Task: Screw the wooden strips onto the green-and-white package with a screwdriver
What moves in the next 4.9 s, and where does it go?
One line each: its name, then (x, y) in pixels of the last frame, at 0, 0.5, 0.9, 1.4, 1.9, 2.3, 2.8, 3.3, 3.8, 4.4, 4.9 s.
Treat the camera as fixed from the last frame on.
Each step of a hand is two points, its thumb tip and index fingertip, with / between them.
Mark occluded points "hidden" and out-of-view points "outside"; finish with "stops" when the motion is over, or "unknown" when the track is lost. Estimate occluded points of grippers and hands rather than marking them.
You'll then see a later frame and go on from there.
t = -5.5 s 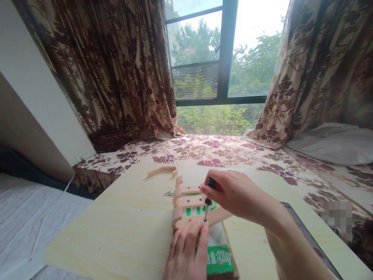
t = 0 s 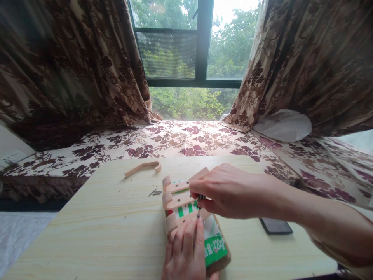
left hand: (222, 262)/(201, 222) (220, 257)/(202, 223) (219, 259)/(201, 223) (219, 255)/(203, 223) (216, 256)/(203, 223) (216, 255)/(203, 224) (220, 259)/(203, 222) (221, 260)/(204, 223) (219, 255)/(204, 223) (218, 255)/(205, 223) (218, 258)/(204, 223)

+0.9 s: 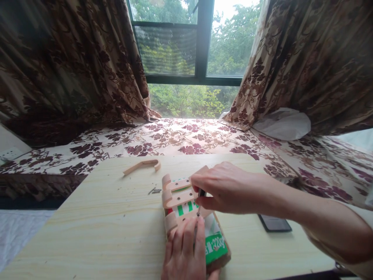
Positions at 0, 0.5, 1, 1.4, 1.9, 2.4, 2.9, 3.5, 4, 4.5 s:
small red-and-black screwdriver: (202, 194) (200, 196) (200, 196) (199, 197) (199, 197) (199, 200) (199, 199) (199, 203) (200, 198) (202, 194)
right hand: (202, 197)/(204, 195) (199, 199)/(205, 197) (200, 199)/(206, 197) (199, 198)/(205, 201) (203, 198)/(207, 202) (203, 198)/(208, 203) (205, 198)/(207, 203) (202, 198)/(207, 202) (205, 199)/(205, 202) (199, 197)/(206, 196)

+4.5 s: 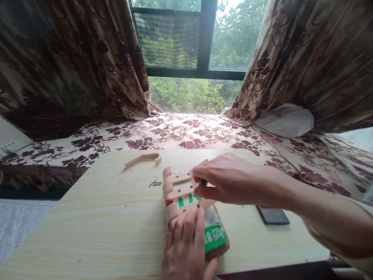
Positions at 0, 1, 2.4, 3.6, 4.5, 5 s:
small red-and-black screwdriver: (202, 186) (200, 187) (204, 192) (202, 191) (203, 194) (204, 190)
right hand: (199, 189)/(206, 188) (196, 186)/(203, 185) (205, 195)/(212, 197) (201, 189)/(208, 192) (204, 195)/(214, 200) (204, 192)/(211, 195)

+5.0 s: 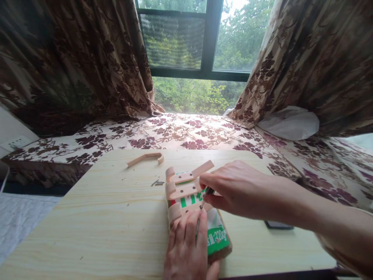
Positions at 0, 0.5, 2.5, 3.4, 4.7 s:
small red-and-black screwdriver: (208, 191) (208, 193) (202, 189) (207, 196) (204, 199)
small dark screw: (201, 207) (202, 206) (199, 206) (199, 218) (200, 215)
left hand: (218, 247)/(207, 214) (221, 245)/(208, 214) (198, 223)/(206, 216) (216, 254)/(204, 218) (216, 259)/(206, 218)
right hand: (208, 193)/(216, 197) (207, 193)/(219, 198) (199, 190)/(205, 196) (207, 197)/(206, 197) (202, 200)/(209, 204)

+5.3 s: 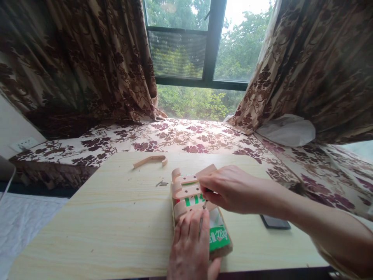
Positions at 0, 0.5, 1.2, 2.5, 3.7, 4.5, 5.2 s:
left hand: (216, 246)/(210, 214) (209, 250)/(207, 223) (219, 252)/(209, 222) (218, 251)/(208, 223) (213, 253)/(207, 223) (219, 251)/(209, 223) (218, 250)/(209, 222)
right hand: (207, 192)/(211, 196) (217, 194)/(216, 198) (214, 196)/(217, 200) (213, 193)/(214, 197) (211, 193)/(212, 194) (207, 186)/(212, 186) (210, 193)/(210, 188)

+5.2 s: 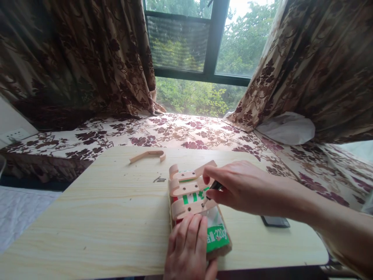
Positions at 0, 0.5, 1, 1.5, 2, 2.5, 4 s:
small red-and-black screwdriver: (213, 188) (210, 189) (210, 191) (211, 191) (213, 196) stops
right hand: (210, 191)/(210, 186) (206, 186)/(216, 190) (208, 190)/(216, 194) (214, 192)/(220, 198) (216, 199)/(220, 201) (217, 198)/(220, 197) (216, 196)/(220, 203)

